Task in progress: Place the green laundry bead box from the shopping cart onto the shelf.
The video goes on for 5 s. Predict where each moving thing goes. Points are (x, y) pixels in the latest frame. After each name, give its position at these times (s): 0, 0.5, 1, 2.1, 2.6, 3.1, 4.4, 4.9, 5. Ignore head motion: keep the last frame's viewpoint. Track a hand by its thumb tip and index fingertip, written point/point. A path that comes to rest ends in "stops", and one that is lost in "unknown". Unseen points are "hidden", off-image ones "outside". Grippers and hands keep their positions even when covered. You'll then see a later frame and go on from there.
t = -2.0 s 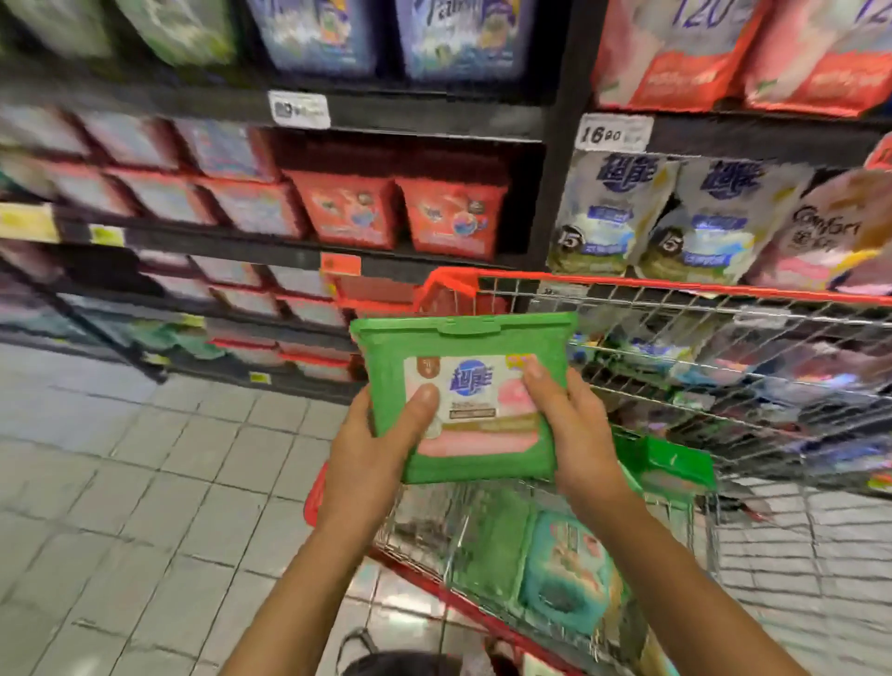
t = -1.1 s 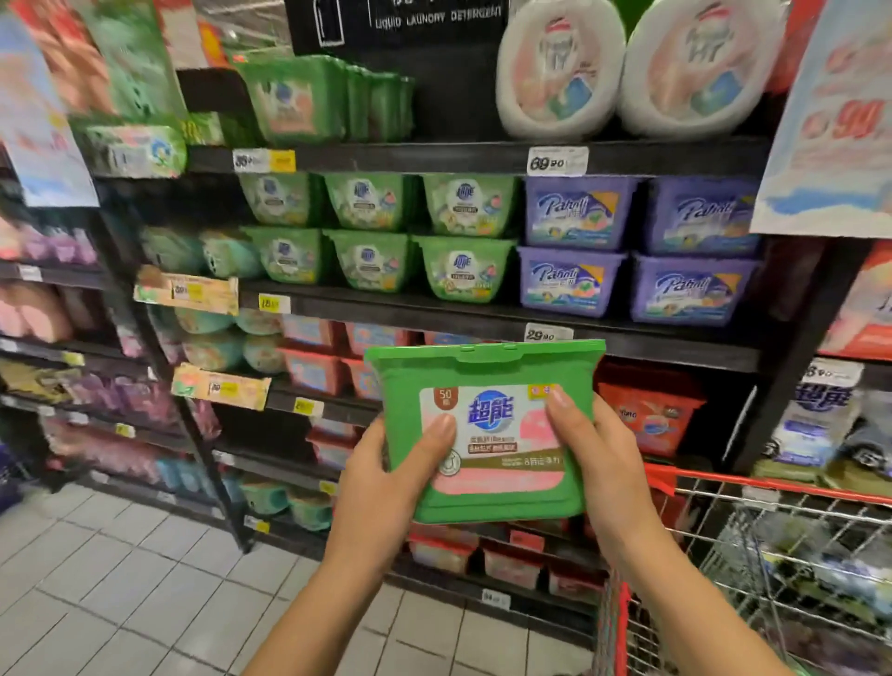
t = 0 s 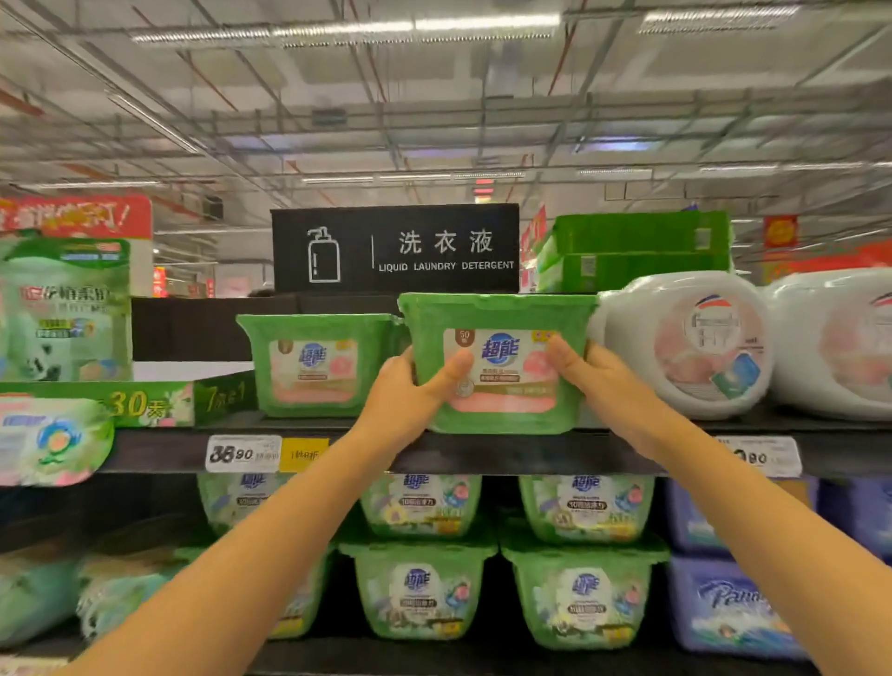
green laundry bead box with pink label: (498, 362) (491, 363) (486, 359) (484, 352) stops
left hand: (471, 351)/(462, 361) (474, 360)/(458, 359) (473, 360)/(437, 351) (454, 346)/(454, 348) (467, 367)/(473, 358) outside unknown
right hand: (550, 340)/(527, 329) (519, 346)/(518, 346) (509, 346)/(518, 349) (519, 355)/(512, 353) (580, 371)/(564, 371) outside unknown

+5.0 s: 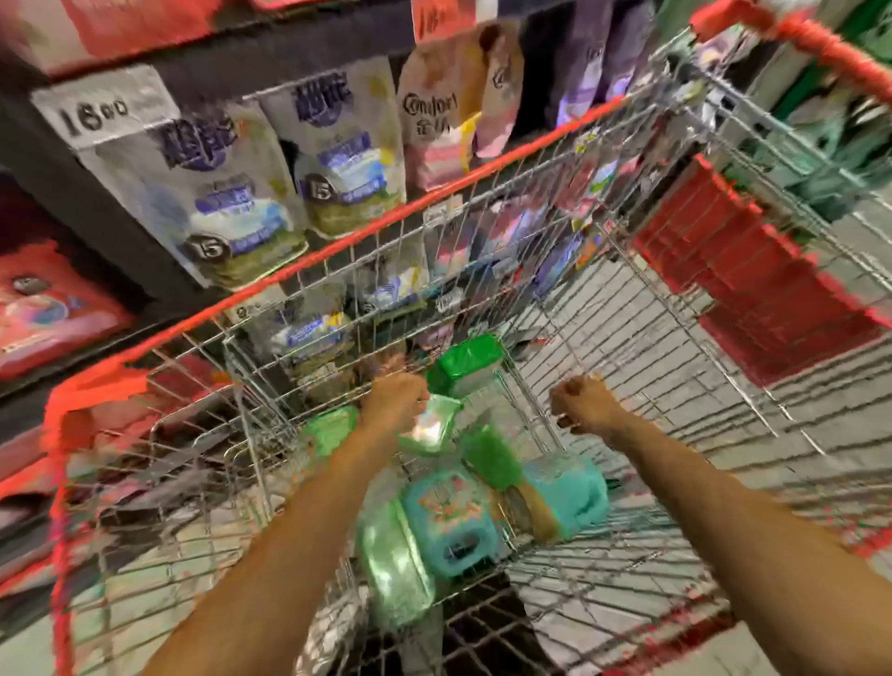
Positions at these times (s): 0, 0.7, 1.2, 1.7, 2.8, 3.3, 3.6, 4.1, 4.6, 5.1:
green laundry bead box with pink label: (489, 454) (493, 440) (496, 439) (468, 378) outside hidden hidden hidden hidden hidden
left hand: (425, 383)/(430, 392) (504, 433)/(480, 431) (485, 427)/(471, 418) (446, 367)/(424, 370) outside unknown
right hand: (557, 401)/(556, 414) (517, 453)/(516, 448) (517, 432)/(522, 422) (499, 379)/(493, 376) outside unknown

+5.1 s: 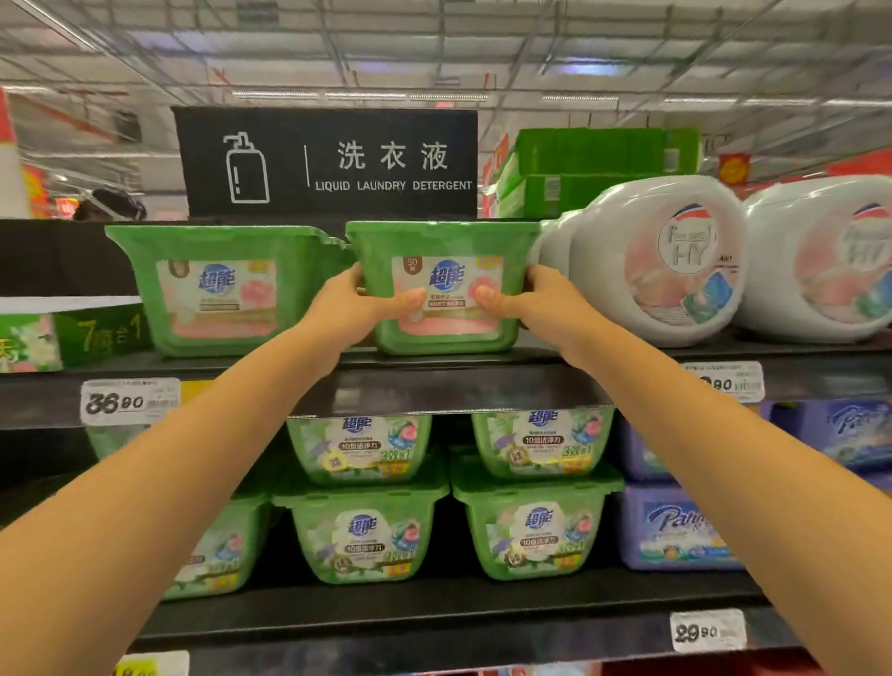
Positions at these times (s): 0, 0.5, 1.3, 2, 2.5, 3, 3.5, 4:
left hand: (425, 293)/(405, 273) (416, 299)/(396, 293) (407, 302)/(382, 287) (408, 276)/(418, 265) (409, 596)/(423, 584) outside unknown
right hand: (471, 290)/(481, 282) (458, 290)/(476, 285) (474, 299)/(485, 290) (491, 271)/(480, 265) (621, 621)/(613, 613) outside unknown

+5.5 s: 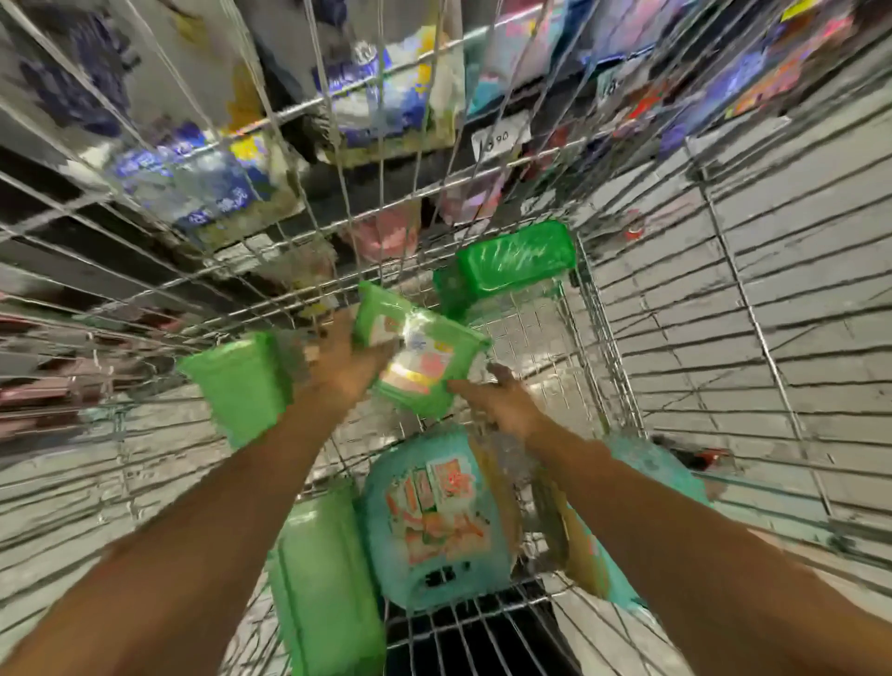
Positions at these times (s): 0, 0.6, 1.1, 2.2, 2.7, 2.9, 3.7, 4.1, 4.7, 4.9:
green laundry bead box with pink label: (417, 351) (453, 373) (508, 313) hidden hidden hidden hidden hidden hidden hidden
left hand: (401, 351)/(376, 328) (434, 393)/(402, 349) (471, 352)/(402, 266) unknown
right hand: (455, 389)/(486, 369) (476, 412)/(505, 368) (566, 370)/(607, 291) unknown

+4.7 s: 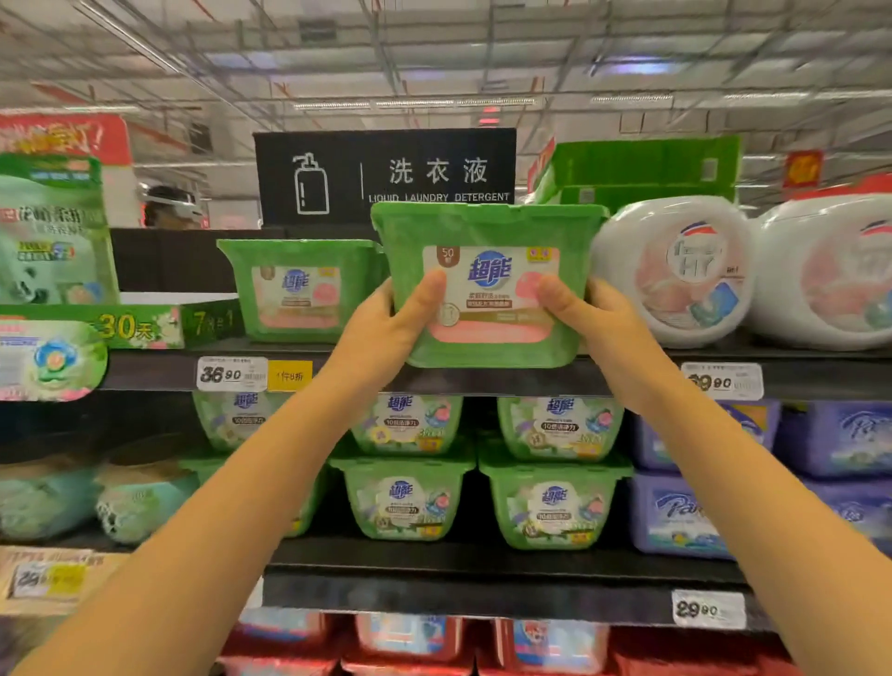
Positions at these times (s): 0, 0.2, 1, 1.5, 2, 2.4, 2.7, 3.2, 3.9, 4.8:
left hand: (443, 272)/(444, 292) (453, 277)/(450, 300) (451, 295)/(415, 287) (445, 301)/(417, 288) (452, 308)/(462, 302) (450, 593)/(464, 588) outside outside unknown
right hand: (536, 279)/(521, 265) (527, 281)/(519, 269) (502, 294)/(516, 287) (504, 300)/(519, 291) (571, 307)/(561, 299) (650, 637)/(637, 638) outside unknown

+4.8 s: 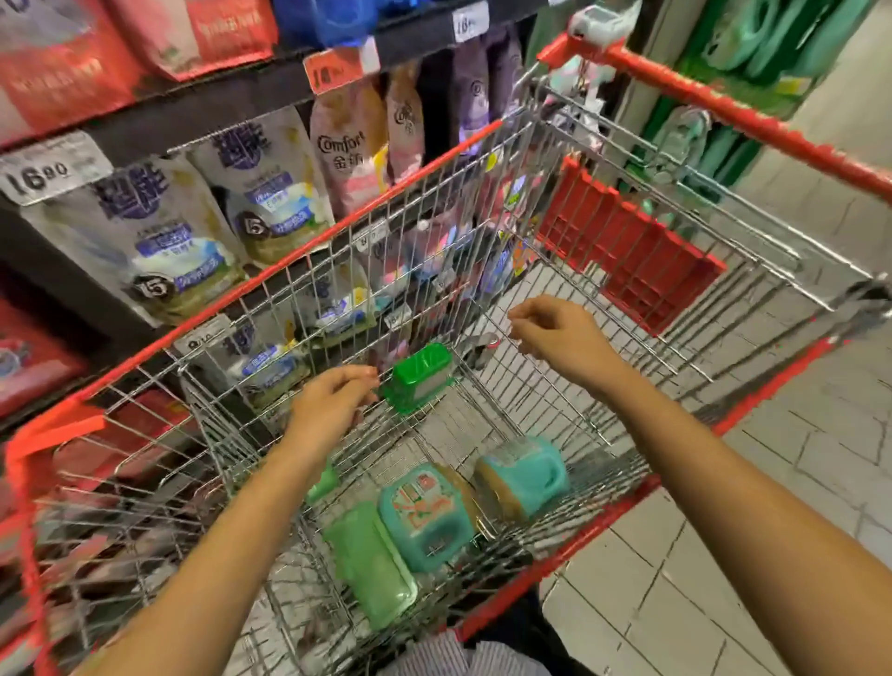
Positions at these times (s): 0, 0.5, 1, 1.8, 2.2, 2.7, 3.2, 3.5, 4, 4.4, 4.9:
dark green laundry bead box: (421, 378) (421, 378) (421, 371) (442, 411) (440, 396) (397, 325) (337, 374) (213, 548) outside hidden hidden
right hand: (514, 320)/(506, 320) (470, 324)/(473, 330) (443, 356)/(447, 347) (453, 401)/(465, 398) (457, 399)/(457, 394) (411, 312)/(407, 307) (361, 357)/(354, 340) (240, 527)/(226, 488) outside unknown

